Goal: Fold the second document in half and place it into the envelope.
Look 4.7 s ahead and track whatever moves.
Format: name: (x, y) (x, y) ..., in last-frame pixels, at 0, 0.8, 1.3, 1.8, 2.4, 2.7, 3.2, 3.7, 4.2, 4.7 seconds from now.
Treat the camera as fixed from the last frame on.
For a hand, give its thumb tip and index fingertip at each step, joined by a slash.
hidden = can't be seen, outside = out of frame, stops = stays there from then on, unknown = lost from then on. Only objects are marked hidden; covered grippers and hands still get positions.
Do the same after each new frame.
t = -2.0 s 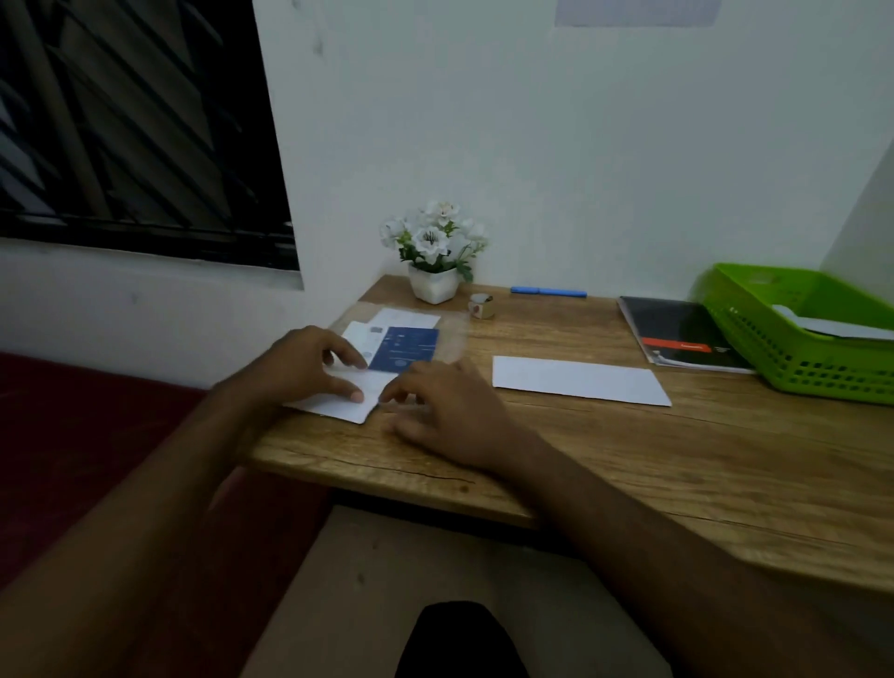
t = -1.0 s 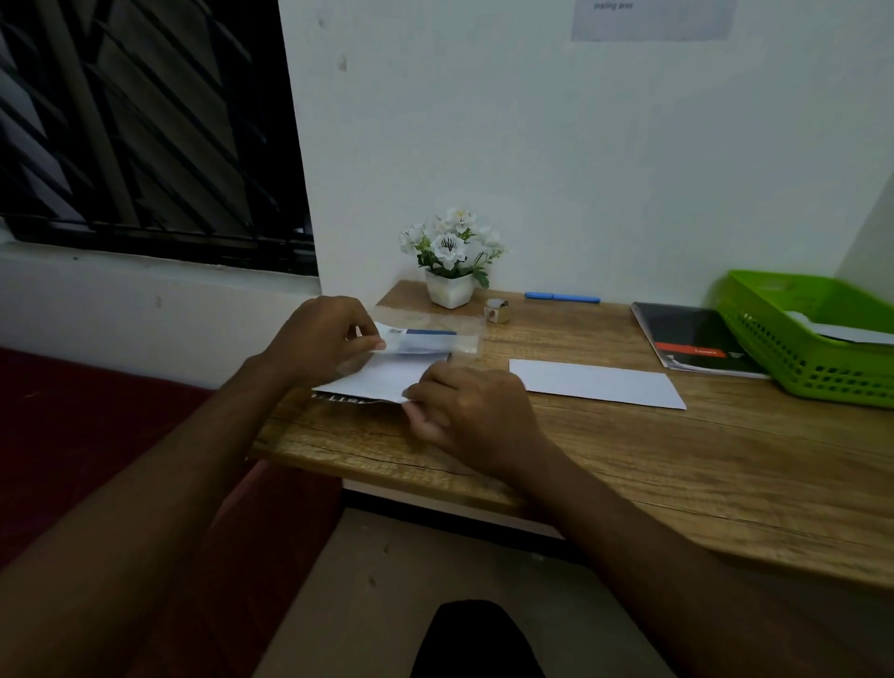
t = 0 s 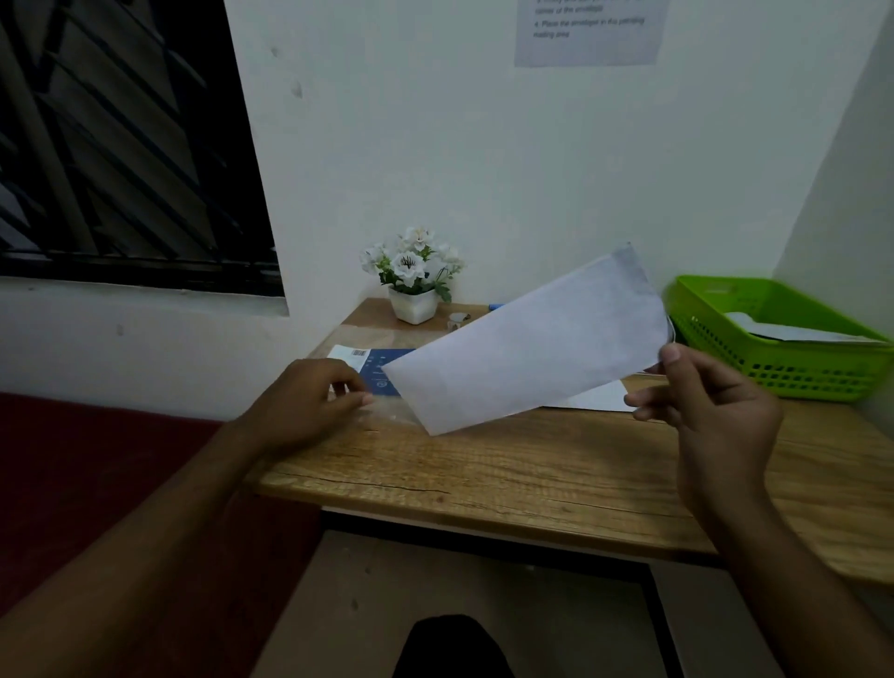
white envelope: (531, 345) (560, 425) (577, 415) (566, 405) (536, 380) (513, 380) (499, 329) (488, 338) (490, 342) (500, 341)
clear plastic sleeve: (366, 377) (348, 374) stops
left hand: (369, 395)/(372, 393) (465, 338)/(462, 330) (475, 356)/(470, 329) (465, 344)/(458, 326) (421, 336)/(416, 317) (540, 406)/(524, 326) (553, 374)/(548, 294) (539, 375)/(532, 303) (540, 384)/(537, 302) (546, 382)/(544, 297)
right hand: (673, 347)/(660, 345) (689, 392)/(670, 377) (659, 413)/(660, 390) (669, 408)/(664, 394) (631, 409)/(620, 399) (608, 399)/(592, 387) (602, 322)/(581, 325) (580, 354)/(562, 342) (575, 352)/(569, 355) (588, 340)/(571, 347)

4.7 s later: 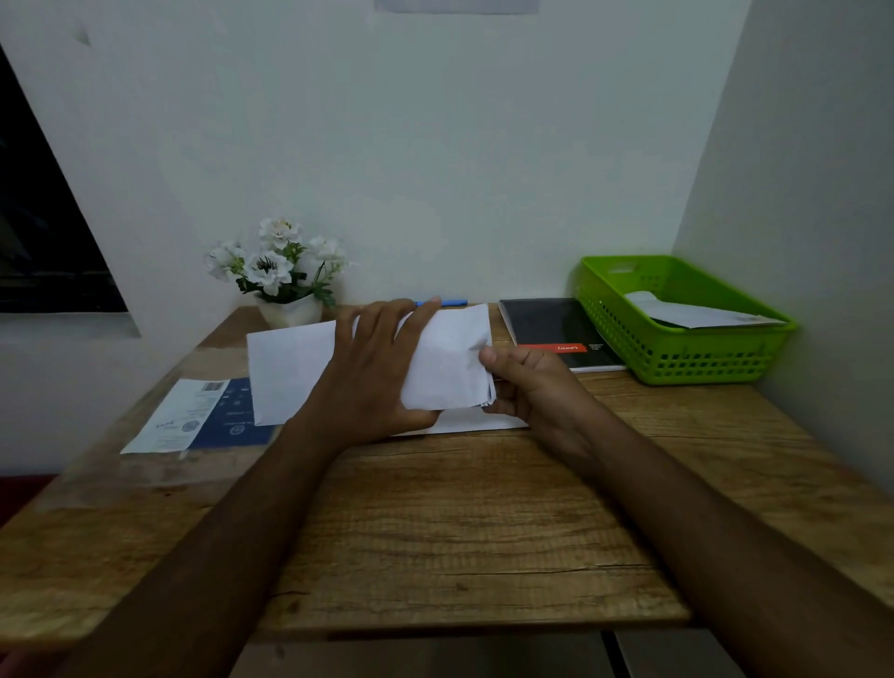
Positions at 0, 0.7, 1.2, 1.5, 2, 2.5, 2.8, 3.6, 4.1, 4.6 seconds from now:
white envelope: (372, 366) (378, 372) (352, 361) (323, 356) (296, 344) (273, 342) (275, 342) (317, 360) (320, 361) (335, 360)
folded white document: (455, 421) (455, 421) (455, 421) (447, 413) (469, 379) (491, 314) (485, 320) (481, 341) (473, 339) (481, 335)
left hand: (440, 407)/(428, 302) (450, 423)/(446, 319) (418, 402)/(413, 309) (393, 398)/(385, 304) (363, 375)/(343, 293) (358, 367)/(328, 290) (363, 367)/(330, 290) (403, 402)/(380, 313) (410, 398)/(383, 314) (432, 398)/(396, 307)
right hand: (482, 352)/(465, 360) (477, 376)/(469, 349) (502, 359)/(501, 358) (497, 422)/(516, 374) (532, 359)/(537, 350) (563, 320)/(565, 312) (555, 323)/(563, 314) (546, 321)/(552, 310) (543, 339)/(519, 316) (526, 335)/(532, 340)

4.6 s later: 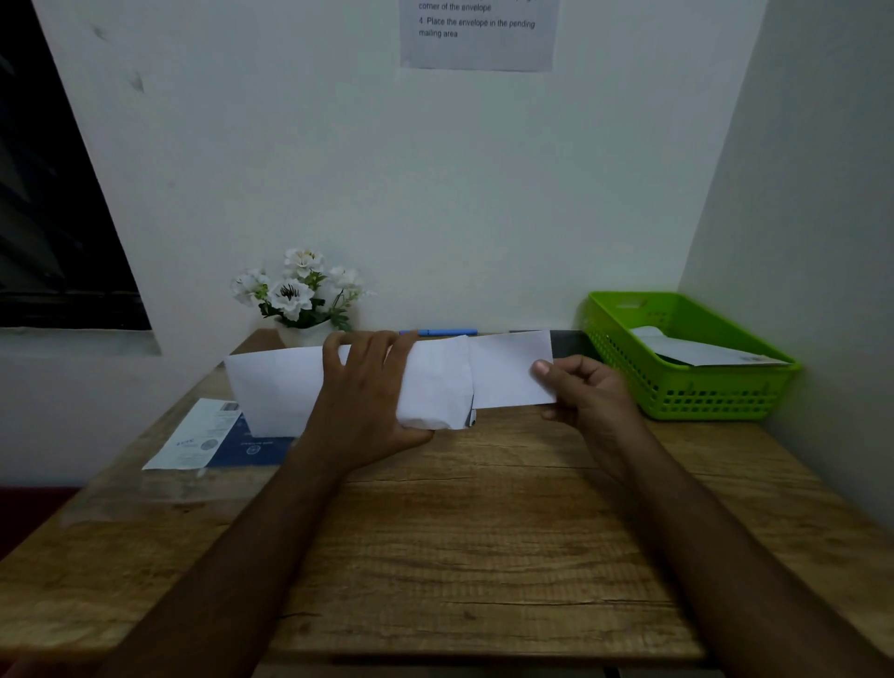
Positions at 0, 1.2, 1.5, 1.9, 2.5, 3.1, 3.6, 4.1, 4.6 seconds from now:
white envelope: (352, 386) (383, 403) (380, 401) (401, 365) (441, 317) (493, 351) (474, 424) (482, 467) (475, 467)
left hand: (443, 426)/(411, 337) (468, 444)/(446, 343) (466, 443)/(442, 338) (471, 407)/(446, 322) (469, 379)/(447, 325) (392, 355)/(394, 339) (388, 397)/(384, 392) (390, 466)/(392, 430) (401, 435)/(393, 417)
right hand: (535, 368)/(540, 372) (494, 394)/(493, 384) (495, 386)/(490, 377) (501, 388)/(506, 370) (493, 405)/(483, 355) (609, 349)/(626, 319) (575, 427)/(567, 389) (580, 463)/(572, 419) (566, 416)/(558, 410)

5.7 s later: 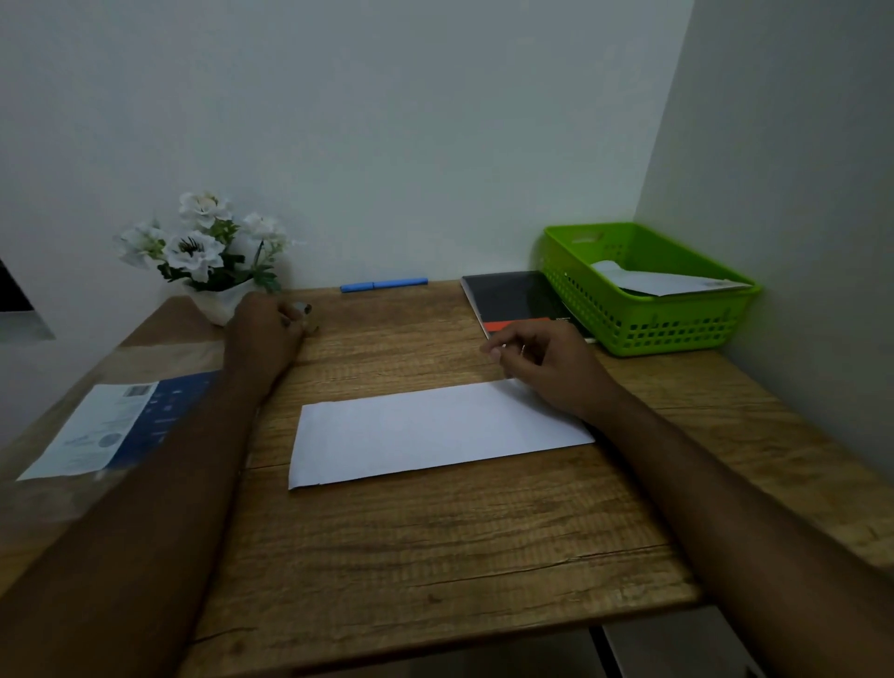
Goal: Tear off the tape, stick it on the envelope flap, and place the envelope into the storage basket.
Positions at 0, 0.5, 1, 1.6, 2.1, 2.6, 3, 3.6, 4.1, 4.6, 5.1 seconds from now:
small tape roll: (299, 316) (404, 317) (455, 350) (447, 338) (331, 325) (327, 318) stops
small stamp sticker: hidden (396, 335) (461, 361) (470, 342) (469, 351) (467, 355) (512, 351) (547, 350) (521, 367) (518, 365) (515, 363)
left hand: (304, 322)/(300, 321) (409, 312)/(405, 314) (465, 331)/(467, 342) (435, 324)/(439, 328) (326, 318)/(326, 320) (321, 311)/(321, 297) (518, 399)/(494, 385) (523, 380)/(512, 375) (495, 360)/(499, 353) (499, 353)/(499, 344) (499, 348)/(499, 347)
right hand: (496, 352)/(483, 350) (470, 358)/(463, 344) (461, 357)/(468, 328) (473, 338)/(483, 337) (475, 346)/(471, 339) (471, 349)/(466, 339) (510, 340)/(504, 340) (544, 343)/(544, 342) (524, 358)/(522, 358) (522, 352)/(519, 352) (516, 355)/(525, 345)

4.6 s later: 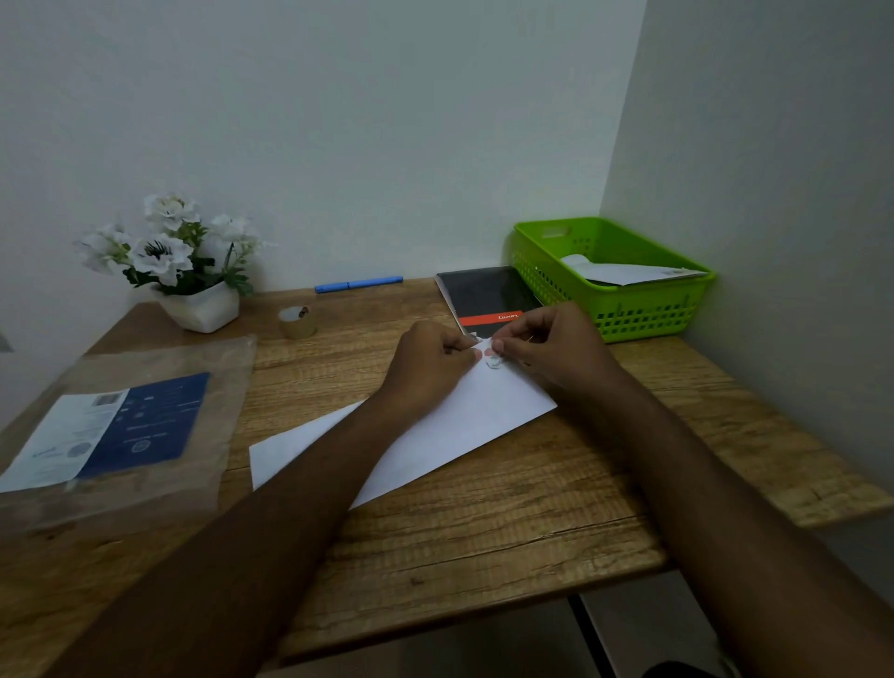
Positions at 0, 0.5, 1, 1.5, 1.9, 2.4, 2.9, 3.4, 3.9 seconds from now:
white envelope: (405, 428) (402, 429) (383, 429) (385, 424) (396, 400) (508, 210) (673, 208) (666, 267) (657, 262)
small stamp sticker: (492, 356) (489, 354) (482, 348) (477, 347) (489, 330) (618, 236) (724, 269) (697, 270) (687, 268)
left hand: (474, 346)/(474, 337) (473, 341)/(474, 340) (479, 332)/(477, 339) (461, 330)/(472, 319) (454, 319)/(462, 303) (557, 322)/(545, 298) (669, 301)/(639, 275) (652, 301)/(619, 309) (643, 290)/(597, 274)
right hand: (495, 344)/(493, 344) (490, 347)/(498, 337) (478, 366)/(487, 364) (492, 337)/(479, 351) (495, 327)/(490, 330) (622, 239)/(623, 239) (726, 268)/(716, 272) (688, 273)/(684, 280) (680, 263)/(677, 286)

